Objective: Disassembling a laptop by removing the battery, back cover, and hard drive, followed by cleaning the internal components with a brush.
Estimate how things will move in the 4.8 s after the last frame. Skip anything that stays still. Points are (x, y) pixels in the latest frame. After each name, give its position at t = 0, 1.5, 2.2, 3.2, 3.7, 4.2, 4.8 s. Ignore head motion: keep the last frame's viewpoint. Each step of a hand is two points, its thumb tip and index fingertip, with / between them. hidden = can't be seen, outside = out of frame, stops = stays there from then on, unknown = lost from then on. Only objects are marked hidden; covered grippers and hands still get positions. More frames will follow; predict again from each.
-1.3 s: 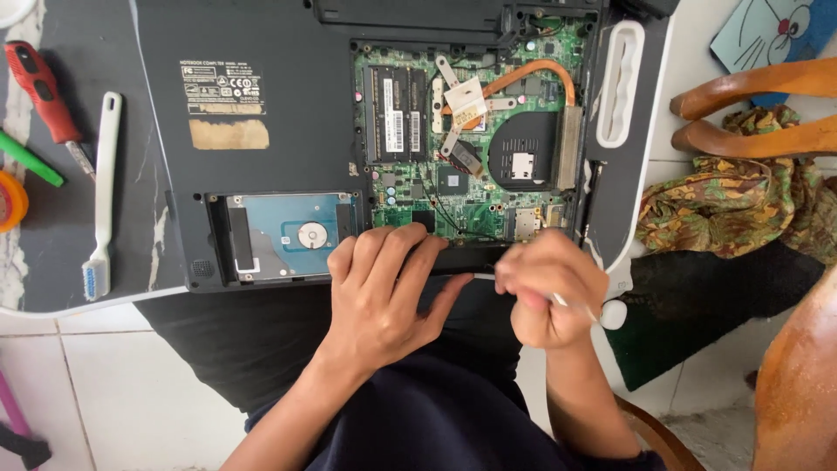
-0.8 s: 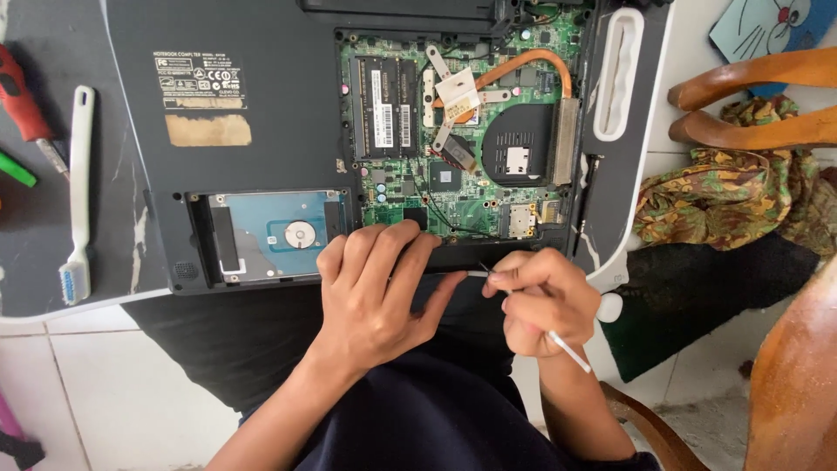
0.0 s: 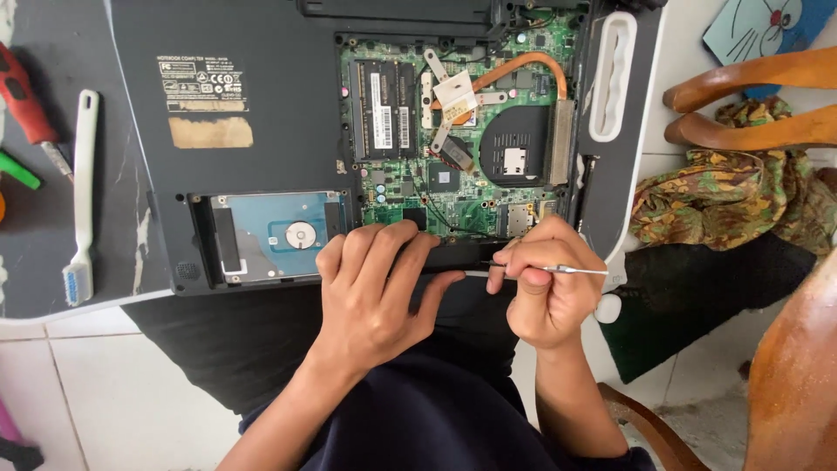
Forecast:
thin metal pry tool: (549, 270) (555, 323) (536, 299) (533, 273) (535, 278) (580, 267) (602, 254)
right hand: (542, 276)/(507, 274) (541, 326)/(511, 305) (524, 293)/(498, 296) (504, 272)/(481, 281) (510, 278)/(490, 286) (561, 272)/(519, 277) (581, 260)/(544, 277)

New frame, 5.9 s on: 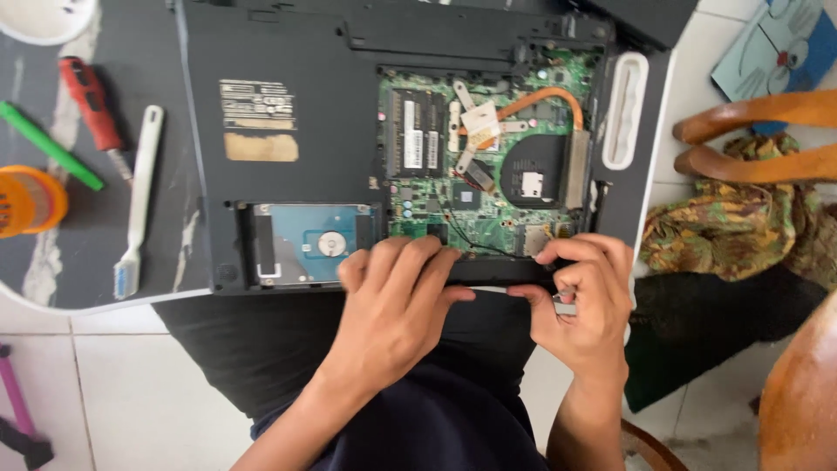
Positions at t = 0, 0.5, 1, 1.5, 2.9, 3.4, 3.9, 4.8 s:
thin metal pry tool: (562, 301) (563, 293) (499, 297) (415, 307) hidden outside (257, 11) outside
black laptop: (390, 148) (390, 148) (390, 148) (390, 148) (390, 148) (390, 148) (390, 148) (373, 166)
left hand: (466, 286)/(452, 246) (223, 261)/(173, 247) (228, 246)/(181, 232) (234, 247)/(176, 238) (191, 234)/(126, 224) (121, 110)/(71, 50) (232, 92)/outside (182, 35)/(163, 74)
right hand: (514, 278)/(560, 299) (515, 280)/(558, 301) (440, 304)/(496, 301) (389, 292)/(416, 307) (350, 254)/(364, 198) (220, 104)/(223, 36) (294, 176)/(236, 19) (382, 90)/(400, 49)

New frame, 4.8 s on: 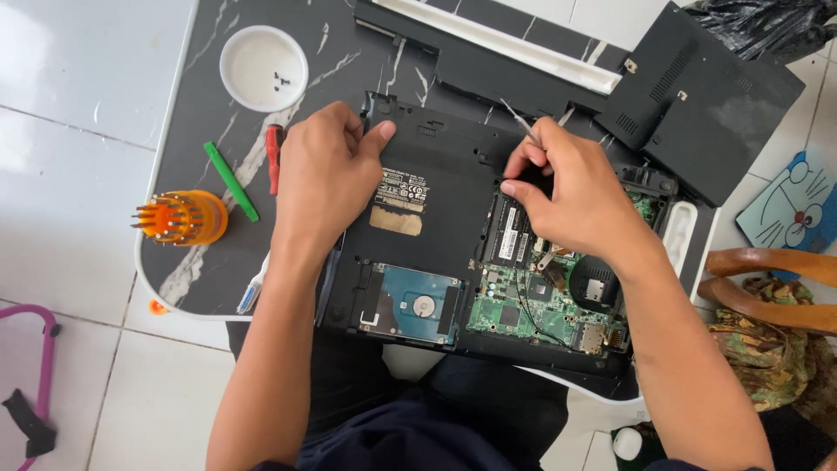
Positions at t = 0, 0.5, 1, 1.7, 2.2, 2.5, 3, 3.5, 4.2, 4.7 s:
thin metal pry tool: (531, 133) (559, 134) (739, 195) (739, 182) (747, 169) (742, 173) (764, 176) (524, 222) (323, 134) (353, 152)
black laptop: (490, 243) (491, 242) (500, 234) (504, 241) (506, 236) stops
left hand: (383, 130)/(360, 152) (378, 132)/(359, 151) (380, 130)/(369, 140) (517, 180)/(512, 173) (512, 164)/(508, 169) (516, 167)/(510, 166) (467, 181)/(472, 131) (534, 240)/(537, 226) (328, 134)/(309, 121) (383, 231)/(372, 245)
right hand: (514, 191)/(544, 171) (539, 186)/(545, 162) (672, 214)/(696, 177) (671, 208)/(725, 217) (671, 198)/(725, 211) (669, 201)/(725, 212) (705, 195)/(738, 213) (525, 263)/(530, 238) (685, 293)/(692, 274) (509, 321)/(510, 303)

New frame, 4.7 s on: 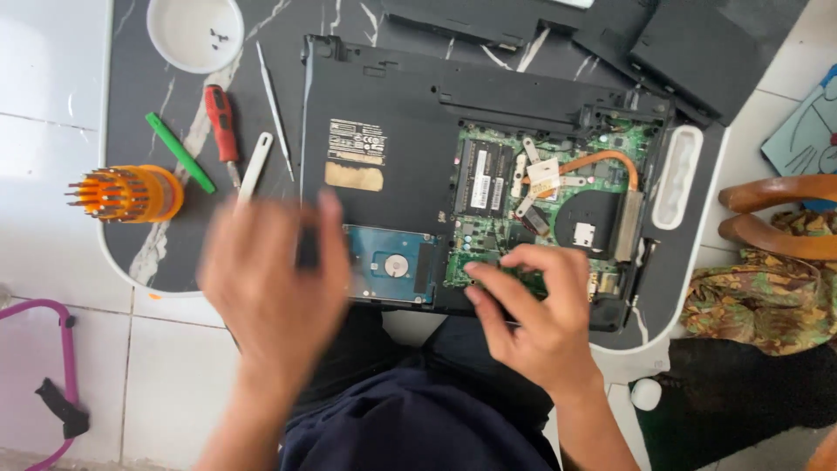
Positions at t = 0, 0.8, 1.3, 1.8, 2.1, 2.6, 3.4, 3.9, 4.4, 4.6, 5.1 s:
blue and silver hard drive: (386, 264) (390, 268) (387, 269) (370, 273) (358, 285) (596, 88) (706, 51) (711, 63) stops
left hand: (323, 200)/(309, 216) (402, 290)/(337, 265) (363, 283)/(328, 265) (346, 292)/(311, 270) (322, 297)/(299, 276) (374, 257)/(353, 226) (359, 234)/(346, 211) (348, 221)/(351, 206) (362, 240)/(353, 200) (329, 245)/(353, 200) (334, 249)/(361, 207)
right hand: (478, 287)/(474, 267) (432, 314)/(432, 276) (429, 314)/(426, 275) (421, 314)/(410, 278) (412, 325)/(421, 259) (636, 130)/(665, 43) (695, 91)/(757, 44) (699, 152)/(731, 129) (674, 292)/(674, 271) (667, 283)/(667, 262) (666, 281)/(659, 256)

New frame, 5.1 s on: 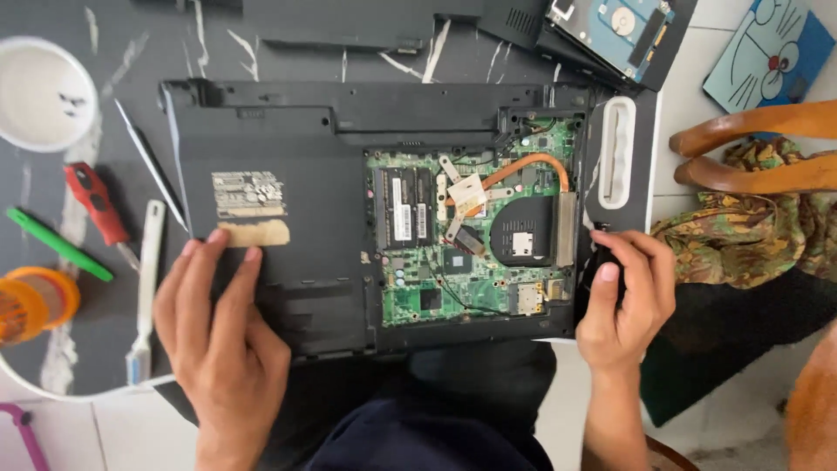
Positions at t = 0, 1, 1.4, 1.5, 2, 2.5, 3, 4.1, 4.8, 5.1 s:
white toothbrush: (146, 290) (146, 290) (146, 290) (146, 290) (146, 290) (146, 290) (146, 290) (467, 280) (523, 218) (539, 220)
left hand: (239, 301)/(256, 252) (255, 301)/(251, 240) (391, 248)/(344, 134) (389, 247)/(346, 142) (391, 235)/(343, 147) (259, 293)/(226, 254) outside (424, 303)/(443, 259) (417, 239)/(380, 162) (413, 240)/(379, 166)
right hand: (602, 263)/(594, 234) (583, 255)/(594, 222) (434, 208)/(430, 161) (420, 220)/(421, 166) (407, 236)/(407, 186) (446, 224)/(440, 192) (446, 225)/(442, 191) (494, 271)/(491, 258) (528, 216)/(549, 226) (546, 218)/(565, 226)

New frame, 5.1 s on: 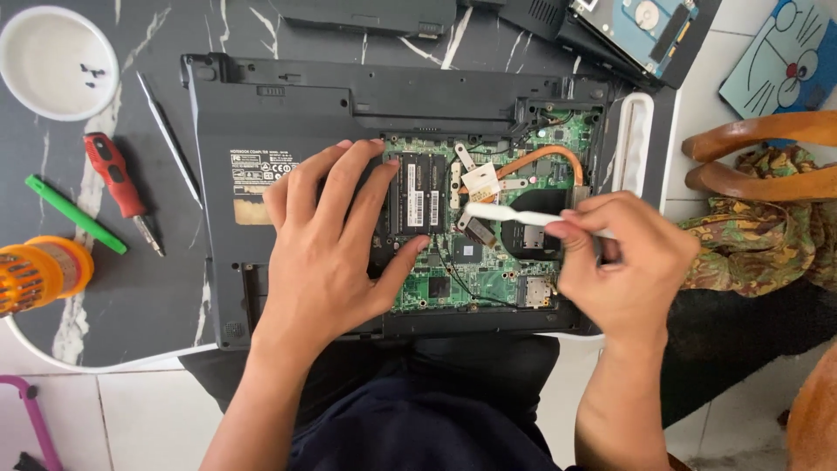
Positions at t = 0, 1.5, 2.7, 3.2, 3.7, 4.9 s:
white toothbrush: (544, 220) (518, 191) (486, 221) (475, 200) (487, 236) (486, 293)
left hand: (425, 236)/(395, 166) (422, 235)/(386, 163) (407, 261)/(354, 154) (406, 259)/(340, 154) (405, 295)/(354, 162) (405, 293)/(352, 166)
right hand: (551, 218)/(569, 226) (522, 185)/(544, 193) (492, 220)/(499, 220) (488, 198)/(490, 204) (500, 242)/(500, 241) (500, 286)/(494, 292)

